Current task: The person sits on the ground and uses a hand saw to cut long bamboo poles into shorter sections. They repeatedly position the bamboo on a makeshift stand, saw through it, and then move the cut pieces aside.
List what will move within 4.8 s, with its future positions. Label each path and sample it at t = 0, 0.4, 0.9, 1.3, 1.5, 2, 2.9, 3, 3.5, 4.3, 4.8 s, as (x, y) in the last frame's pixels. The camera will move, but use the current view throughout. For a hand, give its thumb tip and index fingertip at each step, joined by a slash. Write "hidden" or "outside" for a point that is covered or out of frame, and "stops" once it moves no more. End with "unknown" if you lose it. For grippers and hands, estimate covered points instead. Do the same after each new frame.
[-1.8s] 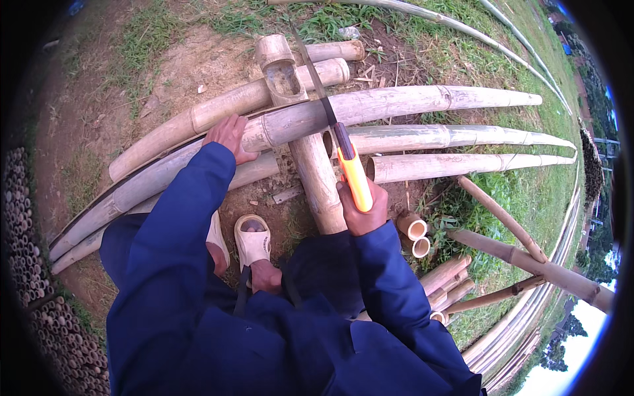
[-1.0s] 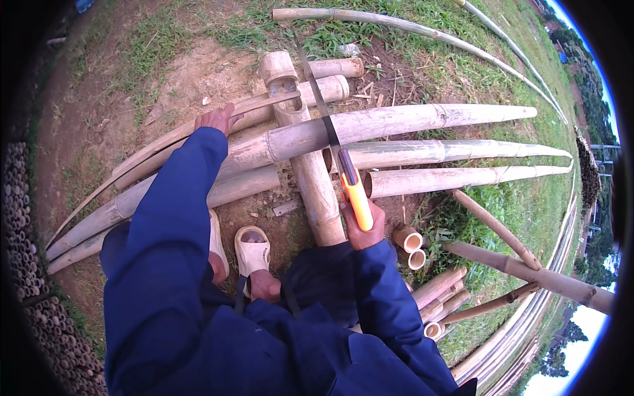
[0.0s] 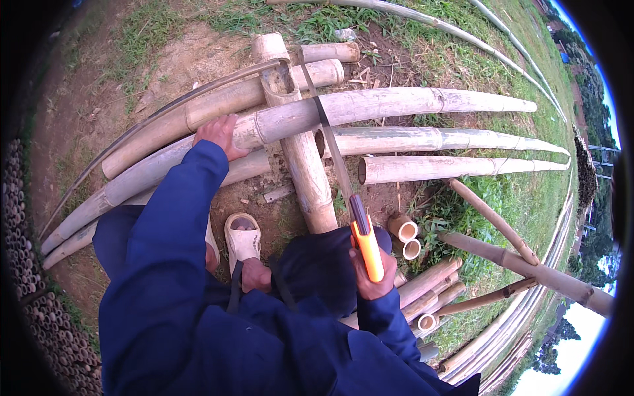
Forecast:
hand saw with orange handle: (353, 198) (340, 143) (343, 147) (351, 180) (336, 141) (334, 118) (338, 133) (333, 119) (335, 141) (361, 233) (361, 222)
right hand: (353, 252)/(355, 246) (341, 200)/(343, 200) (343, 201)/(345, 196) (352, 226)/(355, 219) (340, 198)/(342, 197) (335, 171)/(339, 174) (336, 177)/(340, 180) (330, 165)/(336, 168) (333, 188)/(337, 186) (360, 281)/(366, 266) (359, 260)/(362, 246)

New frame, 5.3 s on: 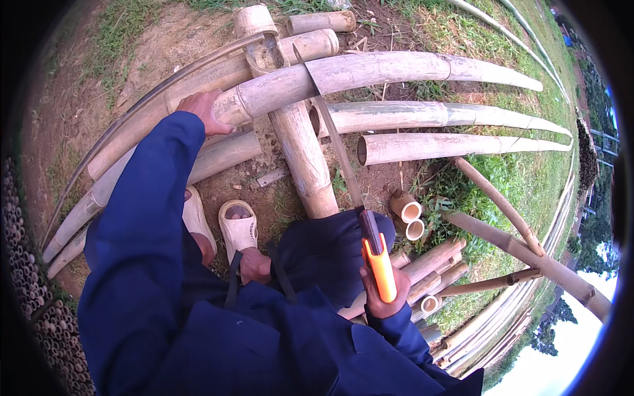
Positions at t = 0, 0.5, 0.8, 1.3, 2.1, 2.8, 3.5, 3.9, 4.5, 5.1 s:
hand saw with orange handle: (364, 212) (354, 199) (323, 105) (333, 130) (318, 122) (343, 210) (337, 170) (341, 197) (343, 200) (345, 206)
long thick pale bamboo pole: (322, 75) (321, 82) (340, 83) (350, 93) (339, 83) (341, 88) (333, 86) (331, 87) (337, 88) (325, 90)
left hand: (227, 130)/(218, 93) (228, 134)/(219, 97) (231, 135)/(221, 98) (235, 140)/(224, 104) (228, 139)/(217, 103) (235, 138)/(222, 103) (234, 138)/(221, 105) (234, 137)/(220, 103) (238, 138)/(225, 103) (231, 142)/(218, 106)
right hand: (360, 263)/(365, 244) (352, 252)/(356, 239) (323, 157)/(327, 152) (324, 179)/(327, 172) (313, 174)/(320, 167) (336, 247)/(340, 233) (334, 212)/(337, 203) (337, 241)/(341, 226) (336, 239)/(341, 227) (343, 242)/(345, 238)

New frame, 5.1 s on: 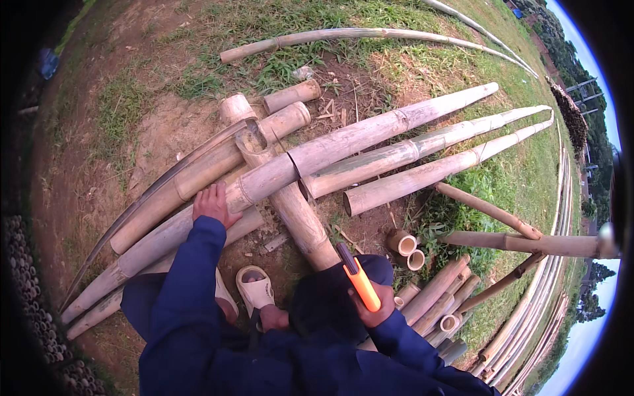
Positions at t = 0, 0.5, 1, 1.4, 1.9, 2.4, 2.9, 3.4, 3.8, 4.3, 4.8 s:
hand saw with orange handle: (343, 249) (343, 246) (351, 250) (313, 181) (307, 161) (321, 182) (326, 195) (331, 213) (352, 252) (345, 239) (346, 224)
long thick pale bamboo pole: (310, 156) (310, 156) (314, 153) (311, 145) (315, 146) (317, 148) (317, 151) (314, 152) (312, 148) (311, 147) (314, 139)
right hand: (347, 279)/(348, 276) (349, 283)/(350, 278) (353, 291)/(352, 278) (308, 216)/(315, 214) (301, 196)/(306, 192) (314, 215)/(320, 213) (322, 233)/(326, 230) (328, 252)/(330, 249) (348, 292)/(349, 283) (342, 278)/(343, 269) (337, 259)/(338, 253)

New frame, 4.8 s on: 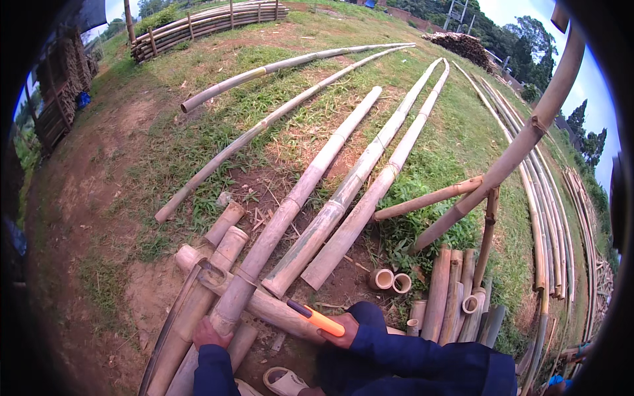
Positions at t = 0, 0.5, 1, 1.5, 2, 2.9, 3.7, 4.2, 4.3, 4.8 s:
hand saw with orange handle: (297, 308) (395, 288) (398, 311) (394, 299) (392, 300) (389, 290) stops
long thick pale bamboo pole: (262, 249) (291, 186) stops
greyish bamboo pole section: hidden (216, 325) (208, 329) (205, 356) (205, 356) (205, 356) (205, 356) (199, 367) (204, 363) (202, 372)
left hand: (230, 334)/(207, 318) (228, 333)/(204, 316) (216, 328)/(190, 311) (168, 351)/(167, 348) (175, 352)/(168, 345) (183, 357)/(174, 345) (163, 368)/(151, 355) (153, 373)/(137, 358) (158, 373)/(142, 356) (162, 363)/(147, 343)
right hand: (319, 333)/(318, 328) (394, 320)/(397, 313) (399, 343)/(402, 342) (373, 337)/(375, 329) (380, 334)/(380, 324) unknown

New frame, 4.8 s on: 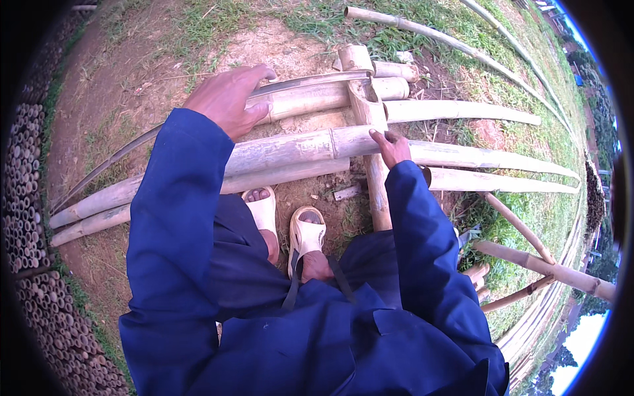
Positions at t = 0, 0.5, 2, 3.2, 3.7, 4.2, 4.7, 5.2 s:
long thick pale bamboo pole: (461, 110) (461, 110) (461, 110) (460, 112) (481, 143) (411, 143) (392, 168) (392, 168)
greyish bamboo pole section: (253, 156) (190, 166) (198, 150) stops
left hand: (264, 104)/(271, 72) (240, 111)/(233, 87) (230, 106)/(233, 74) (242, 141)/(253, 105) (254, 139)/(269, 97) (234, 133)/(240, 97) (186, 96)/(196, 95) (161, 178)/(160, 178)
right hand: (371, 132)/(385, 134) (384, 117)/(390, 130) (366, 169)/(358, 165) (413, 108)/(409, 120) (423, 145)/(412, 151) (257, 152)/(273, 171) (307, 216)/(308, 217) (353, 208)/(350, 206)

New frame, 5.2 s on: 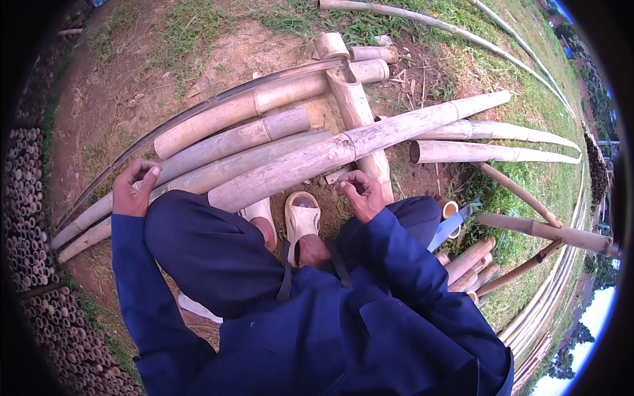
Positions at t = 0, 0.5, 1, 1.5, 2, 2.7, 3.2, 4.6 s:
long thick pale bamboo pole: (357, 144) (360, 135) (370, 134) (378, 132) (400, 130) (384, 135) (394, 130) (315, 143)
left hand: (156, 169)/(155, 170) (301, 171)/(286, 135) (286, 181)/(273, 153) (272, 169)/(269, 139) (262, 160)/(262, 127) (201, 185)/(196, 152) (179, 169)/(170, 139) (176, 161)/(170, 161)
right hand: (343, 183)/(340, 182) (391, 211)/(390, 206) (414, 231)/(424, 221) (413, 230)/(422, 218) (411, 234)/(420, 224) (407, 225)/(415, 217) (401, 220)/(425, 206) (403, 187)/(404, 179)

